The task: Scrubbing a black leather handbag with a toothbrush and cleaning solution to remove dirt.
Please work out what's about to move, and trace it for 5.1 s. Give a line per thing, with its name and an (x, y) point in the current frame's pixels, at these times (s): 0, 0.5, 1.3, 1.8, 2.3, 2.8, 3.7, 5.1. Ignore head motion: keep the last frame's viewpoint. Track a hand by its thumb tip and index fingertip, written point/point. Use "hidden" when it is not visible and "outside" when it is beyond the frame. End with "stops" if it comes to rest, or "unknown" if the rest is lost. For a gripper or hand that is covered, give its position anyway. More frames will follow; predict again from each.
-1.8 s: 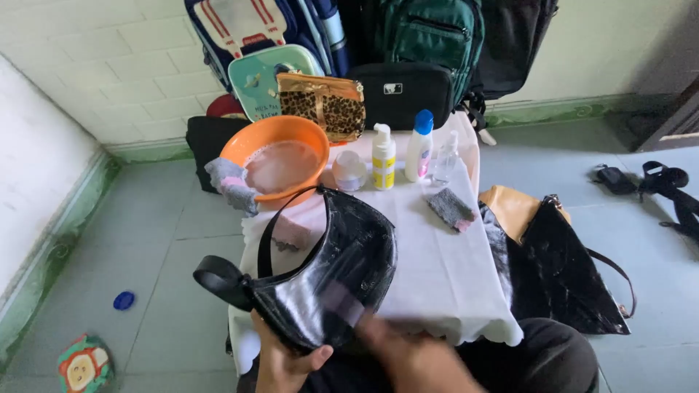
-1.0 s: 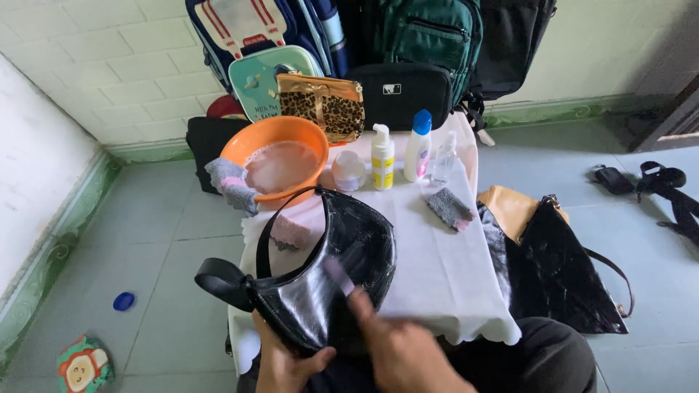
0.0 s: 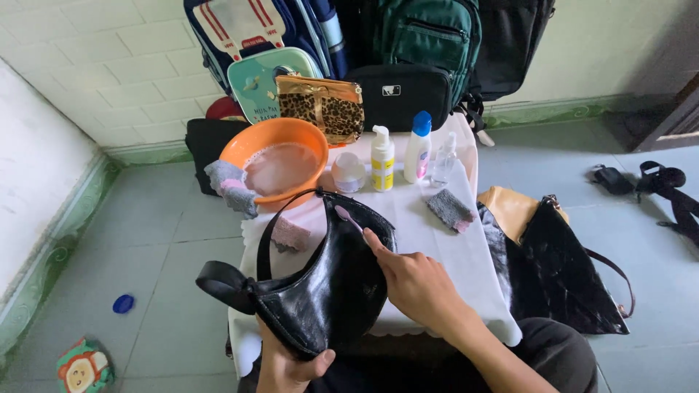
black leather handbag: (331, 279) (345, 270) (334, 264) (348, 258) (360, 261) stops
pink toothbrush: (368, 238) (390, 259) (421, 289) (440, 263) (304, 157) (285, 156) (307, 165) (462, 241)
left hand: (326, 357)/(282, 287) (302, 334)/(294, 301) (316, 324)/(298, 272) (306, 290)/(305, 258) (251, 250)/(236, 239) (242, 253)/(221, 247) (243, 256)/(228, 254) (246, 258)/(231, 253)

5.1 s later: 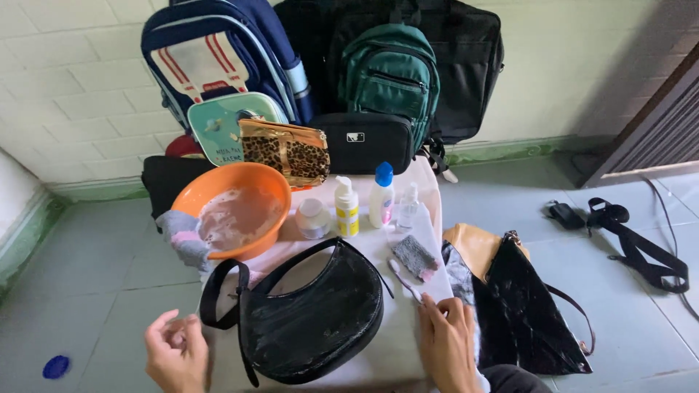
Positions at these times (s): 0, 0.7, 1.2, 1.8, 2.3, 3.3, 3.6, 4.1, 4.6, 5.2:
pink and gray cloth: (242, 285) (242, 285) (242, 285) (242, 285) (242, 285) (265, 254) (309, 317) (356, 392) outside outside
left hand: (191, 319)/(174, 315) (193, 320)/(176, 315) (211, 313)/(196, 304) (219, 347)/(222, 327) (212, 327)/(208, 310) (250, 263)/(249, 255) (297, 310)/(304, 303) outside/(346, 381) outside outside
right hand: (420, 312)/(420, 299) (417, 319)/(426, 301) (416, 320)/(426, 298) (415, 321)/(423, 299) (416, 320)/(424, 300) (417, 321)/(426, 298) (402, 334)/(396, 302) outside outside (409, 365)/(401, 374)

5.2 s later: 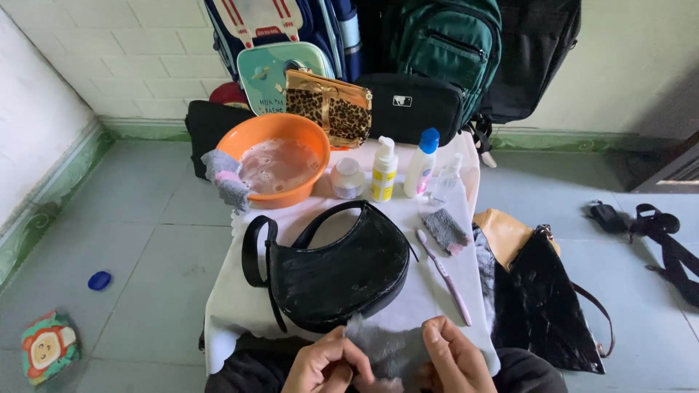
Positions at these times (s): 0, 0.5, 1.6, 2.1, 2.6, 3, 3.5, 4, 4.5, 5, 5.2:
black leather handbag: (341, 273) (341, 273) (341, 273) (338, 273) (337, 272) (338, 268) (336, 276) (330, 276) (343, 268) (327, 281) (338, 268)
pink and gray cloth: (388, 351) (374, 355) (427, 232) (370, 216) (373, 276) (305, 310) (368, 214) (353, 223) (292, 282) (351, 238) (319, 256)
left hand: (348, 371)/(360, 383) (371, 392)/(374, 329) (330, 348)/(300, 248) (320, 334)/(281, 239) (318, 326)/(276, 240) (319, 324)/(278, 247) (322, 326)/(280, 244) (323, 328)/(280, 246) (315, 322)/(283, 249) (314, 327)/(268, 236) (315, 326)/(272, 241)
right hand: (431, 330)/(421, 337) (399, 339)/(412, 347) (438, 249)/(428, 221) (389, 232)/(364, 216) (384, 302)/(371, 274) (326, 298)/(306, 293) (375, 211)/(361, 204) (379, 246)/(354, 224) (314, 326)/(295, 287) (376, 255)/(354, 227) (334, 288)/(318, 258)

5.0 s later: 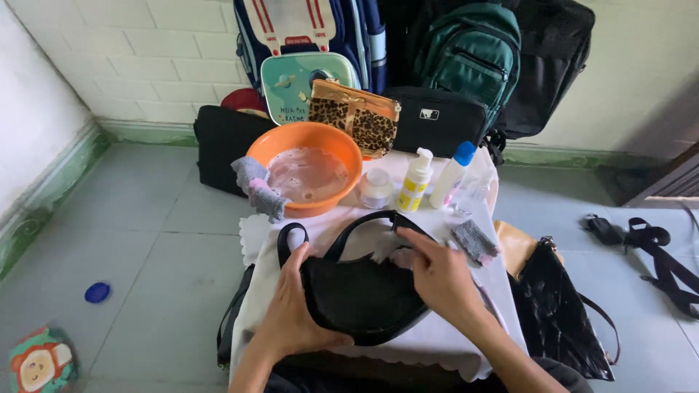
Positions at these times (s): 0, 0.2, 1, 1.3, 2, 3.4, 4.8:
black leather handbag: (367, 293) (375, 280) (381, 280) (381, 277) (378, 282) (403, 283) (403, 283)
pink and gray cloth: (393, 249) (359, 267) (317, 276) (338, 272) (377, 291) (391, 337) (446, 383)
left hand: (351, 340)/(305, 246) (349, 339)/(306, 252) (332, 326)/(307, 259) (338, 333)/(307, 257) (349, 337)/(304, 259) (398, 345)/(387, 339) (425, 384)/(432, 365)
right hand: (418, 266)/(393, 238) (375, 300)/(357, 269) (309, 346)/(310, 293) (306, 334)/(335, 276) (370, 346)/(372, 302) (395, 353)/(395, 331) (470, 381)/(471, 384)

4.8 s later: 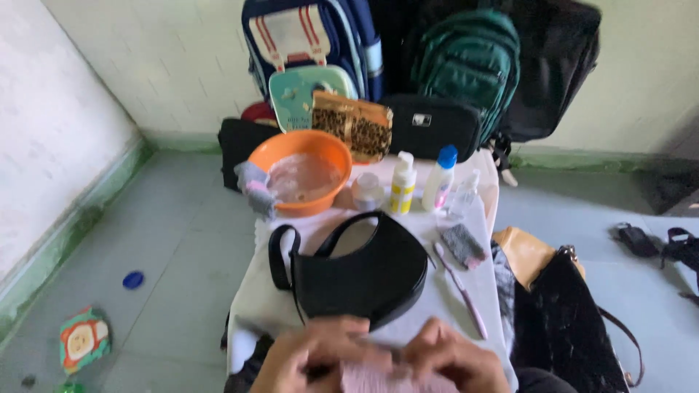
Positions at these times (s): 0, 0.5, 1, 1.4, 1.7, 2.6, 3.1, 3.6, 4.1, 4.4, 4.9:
black leather handbag: (362, 277) (362, 277) (349, 289) (357, 280) (357, 280) (353, 288) (368, 279) (367, 280) (362, 289) (361, 290) (358, 285)
pink and gray cloth: (388, 378) (382, 387) (396, 257) (364, 292) (330, 299) (388, 229) (344, 278) (314, 290) (400, 305) (456, 276) (380, 351)
left hand: (358, 374)/(368, 356) (357, 376)/(370, 364) (333, 340)/(303, 252) (332, 333)/(303, 253) (317, 303)/(302, 256) (339, 334)/(305, 260) (333, 326)/(310, 259) (334, 328)/(306, 263) (335, 341)/(307, 264) (333, 346)/(303, 259) (370, 352)/(366, 344)

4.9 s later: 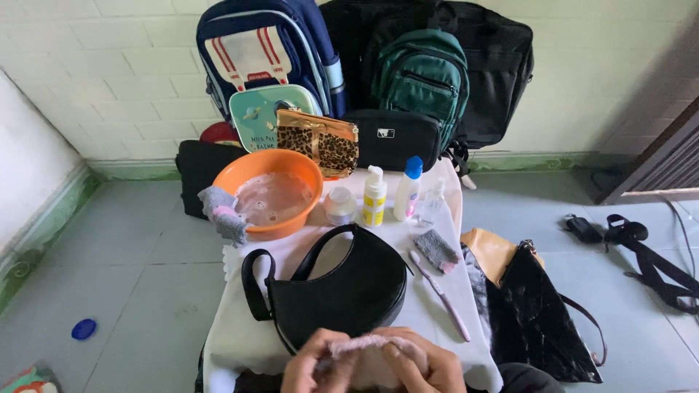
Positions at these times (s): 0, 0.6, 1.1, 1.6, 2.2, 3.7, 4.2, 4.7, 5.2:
pink and gray cloth: (368, 358) (371, 346) (359, 377) (344, 228) (339, 282) (392, 268) (281, 193) (274, 194) (275, 185)
left hand: (358, 361)/(353, 353) (361, 377)/(359, 336) (339, 382)/(347, 360) (315, 357)/(281, 274) (315, 353)/(283, 282) (340, 323)/(324, 272) (268, 191)/(263, 200) (284, 199)/(279, 203) (277, 190)/(277, 182)
right hand: (392, 352)/(370, 345) (381, 362)/(369, 346) (378, 370)/(367, 363) (372, 237)/(342, 227) (345, 312)/(329, 285) (418, 268)/(399, 259) (392, 307)/(374, 295) (367, 266)/(351, 261) (287, 201)/(281, 183)

